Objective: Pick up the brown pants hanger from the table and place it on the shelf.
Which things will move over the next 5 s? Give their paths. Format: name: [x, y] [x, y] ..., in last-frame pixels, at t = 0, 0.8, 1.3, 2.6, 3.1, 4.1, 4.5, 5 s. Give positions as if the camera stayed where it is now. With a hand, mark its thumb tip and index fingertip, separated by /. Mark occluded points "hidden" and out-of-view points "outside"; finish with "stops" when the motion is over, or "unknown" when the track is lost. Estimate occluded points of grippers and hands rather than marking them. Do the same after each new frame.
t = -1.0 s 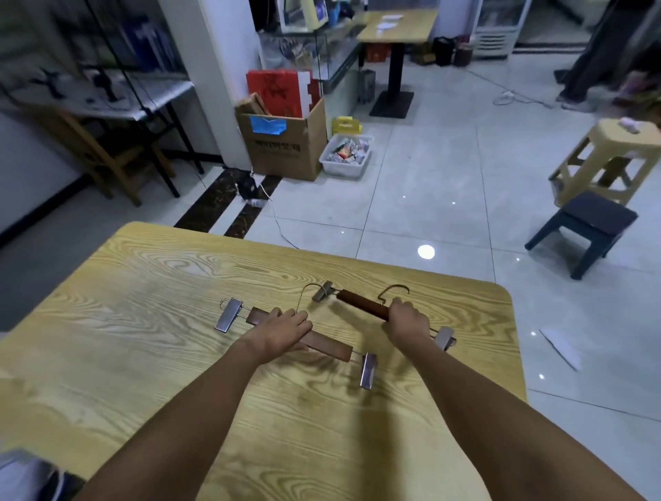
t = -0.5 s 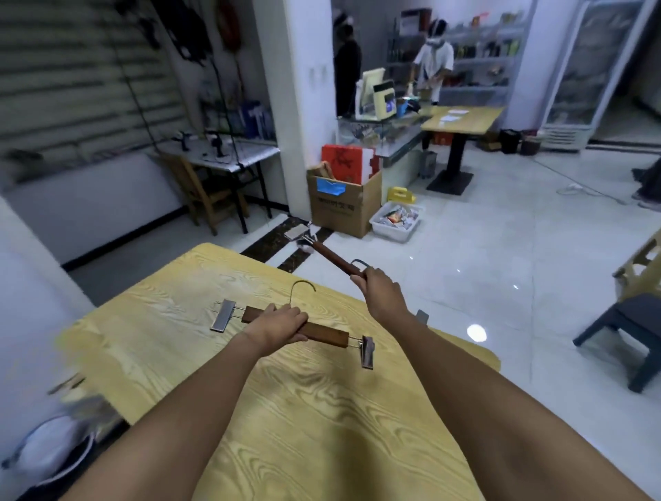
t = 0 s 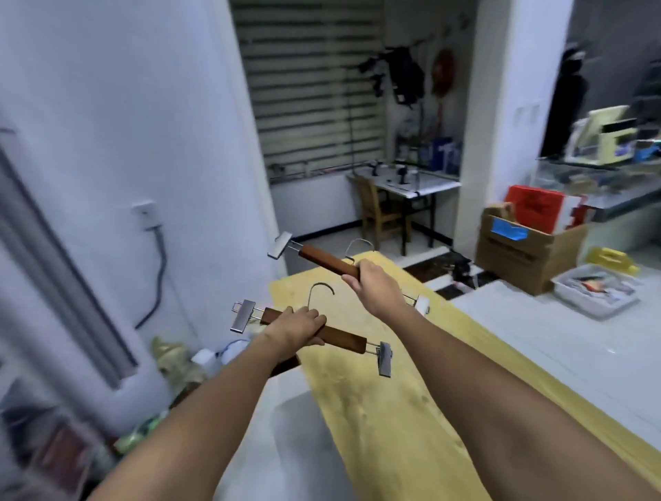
brown wooden pants hanger with metal clips: [313, 331] outside hidden hidden hidden hidden hidden hidden
dark brown wooden pants hanger with metal clips: [346, 270] outside hidden hidden hidden hidden hidden hidden
left hand: [324, 337]/[319, 321] outside unknown
right hand: [345, 273]/[357, 273] outside unknown

